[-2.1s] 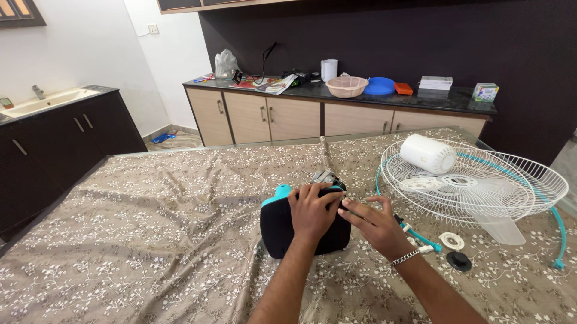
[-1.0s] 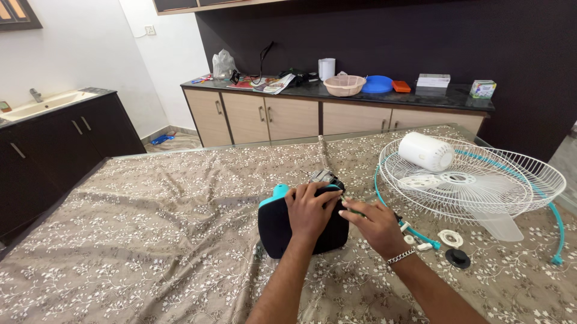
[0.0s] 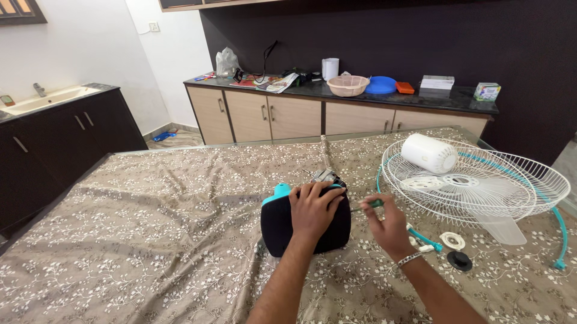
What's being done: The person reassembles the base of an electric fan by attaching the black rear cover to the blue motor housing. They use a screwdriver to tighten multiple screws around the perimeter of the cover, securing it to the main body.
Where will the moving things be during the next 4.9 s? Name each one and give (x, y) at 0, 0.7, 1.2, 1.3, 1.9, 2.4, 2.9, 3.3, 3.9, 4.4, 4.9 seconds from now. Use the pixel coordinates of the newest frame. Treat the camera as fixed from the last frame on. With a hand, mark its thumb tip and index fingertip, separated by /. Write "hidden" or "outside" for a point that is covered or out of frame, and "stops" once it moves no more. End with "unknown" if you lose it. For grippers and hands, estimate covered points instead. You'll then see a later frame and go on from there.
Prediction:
turquoise fan base with black cover: (303, 221) (304, 220) (304, 220) (303, 221) (298, 215) (307, 209) (306, 206) (299, 201) (298, 206) stops
green-handled screwdriver: (372, 205) (375, 245) (374, 249) (375, 245) (380, 246) (378, 244) (379, 240) (375, 246) (369, 245) (352, 233) (352, 235)
left hand: (340, 198)/(340, 190) (275, 225)/(249, 225) (292, 238)/(275, 227) (289, 238)/(272, 228) (277, 230)/(266, 225) (294, 223)/(273, 218) (306, 226)/(286, 221) (297, 221)/(294, 220) (324, 227)/(318, 222) stops
right hand: (362, 205)/(365, 198) (367, 253)/(371, 251) (369, 258)/(374, 255) (367, 257)/(374, 250) (374, 248)/(373, 242) (375, 249)/(376, 243) (370, 240)/(373, 239) (364, 247)/(367, 242) (359, 248)/(359, 241) (340, 233)/(337, 230) (342, 235)/(340, 233)

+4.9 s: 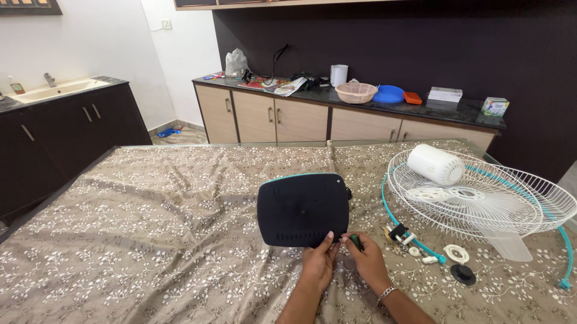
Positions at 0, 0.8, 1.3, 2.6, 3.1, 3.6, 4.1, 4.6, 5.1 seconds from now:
green-handled screwdriver: (356, 241) (358, 242) (359, 243) (363, 242) (372, 234) (368, 243) (363, 241) (357, 246) (358, 245)
right hand: (347, 240)/(345, 239) (347, 239)/(348, 236) (345, 243)/(352, 243) (350, 236)/(355, 237) (365, 239)/(363, 234) (358, 246)/(358, 239) (354, 246)/(355, 238) (350, 248)/(355, 233) (352, 256)/(353, 239)

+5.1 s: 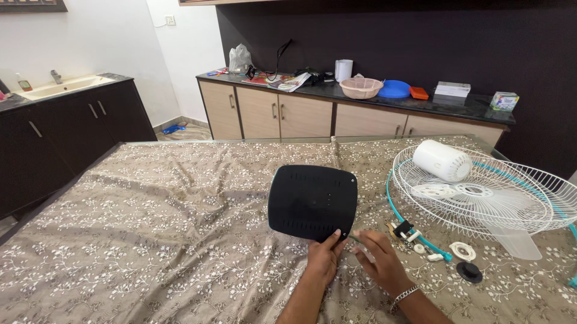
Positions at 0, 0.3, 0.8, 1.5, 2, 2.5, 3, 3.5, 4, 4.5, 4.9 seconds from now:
right hand: (357, 253)/(358, 237) (353, 252)/(352, 241) (356, 250)/(352, 242) (361, 249)/(362, 231) (361, 247)/(356, 236) (355, 248)/(355, 232) (355, 249)/(361, 240) (356, 248)/(350, 233) (358, 245)/(360, 227) (361, 243)/(369, 234) (360, 243)/(369, 234)

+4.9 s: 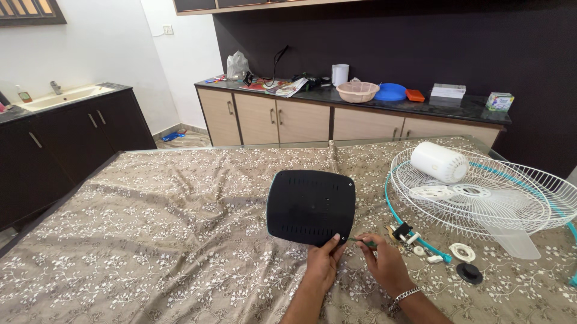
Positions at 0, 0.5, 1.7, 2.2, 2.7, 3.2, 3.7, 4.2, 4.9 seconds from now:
turquoise fan base with black cover: (311, 208) (312, 207) (312, 207) (312, 207) (310, 206) (314, 207) (320, 207) (320, 203) (337, 208)
green-handled screwdriver: (367, 243) (360, 241) (356, 243) (358, 246) (360, 246) (380, 232) (374, 238) (388, 231) (384, 249)
left hand: (337, 237)/(323, 227) (338, 237)/(325, 228) (337, 237)/(325, 227) (337, 237)/(326, 227) (335, 236)/(327, 227) (317, 226)/(329, 230) (329, 231)/(332, 234) (294, 230)/(300, 232) (315, 227)/(311, 226)
right hand: (360, 247)/(368, 238) (359, 249)/(358, 232) (354, 251)/(356, 234) (355, 252)/(353, 238) (356, 250)/(357, 239) (374, 233)/(371, 232) (363, 235)/(365, 230) (374, 228)/(375, 228) (372, 258)/(382, 257)

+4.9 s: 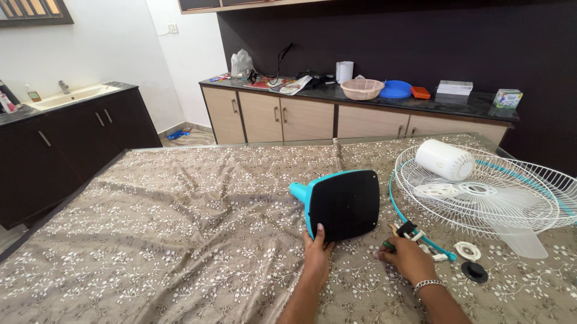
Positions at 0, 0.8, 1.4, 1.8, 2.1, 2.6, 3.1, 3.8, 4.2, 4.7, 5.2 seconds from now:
turquoise fan base with black cover: (340, 206) (340, 209) (342, 200) (331, 199) (328, 196) (321, 197) (329, 196) (333, 195) (333, 196) (336, 195) (338, 196)
green-handled screwdriver: (388, 247) (383, 239) (362, 247) (355, 243) (350, 245) (348, 246) (352, 243) (350, 247) (346, 248) (373, 242) (356, 248)
left hand: (318, 225)/(314, 224) (324, 226)/(315, 217) (319, 221)/(319, 217) (312, 225)/(328, 224) (312, 226)/(323, 223) (314, 227)/(324, 226) (325, 228)/(330, 227) (326, 228)/(330, 225) (326, 229)/(329, 226) (326, 228)/(322, 222) (324, 226)/(325, 221)
right hand: (375, 256)/(386, 255) (376, 242)/(381, 241) (350, 250)/(349, 248) (344, 245)/(340, 243) (340, 245)/(338, 243) (338, 246)/(339, 245) (343, 244)/(343, 241) (342, 250)/(341, 239) (343, 252)/(344, 242) (360, 236)/(360, 245) (347, 252)/(354, 246)

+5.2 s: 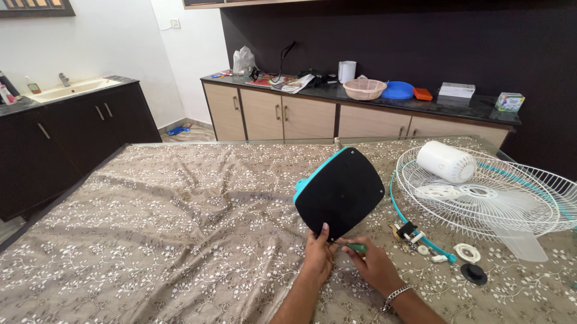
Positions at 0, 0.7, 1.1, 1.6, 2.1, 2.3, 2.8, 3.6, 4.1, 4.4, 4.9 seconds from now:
green-handled screwdriver: (355, 247) (353, 249) (346, 249) (346, 248) (347, 247) (346, 244) (344, 247) (345, 250) (349, 247) (342, 248) (345, 250)
right hand: (346, 251)/(354, 245) (343, 253)/(349, 244) (346, 255)/(345, 244) (343, 252)/(343, 241) (342, 253)/(341, 240) (346, 250)/(344, 231) (343, 256)/(334, 245) (344, 256)/(340, 240) (344, 249)/(345, 238) (343, 254)/(341, 249) (341, 253)/(343, 243)

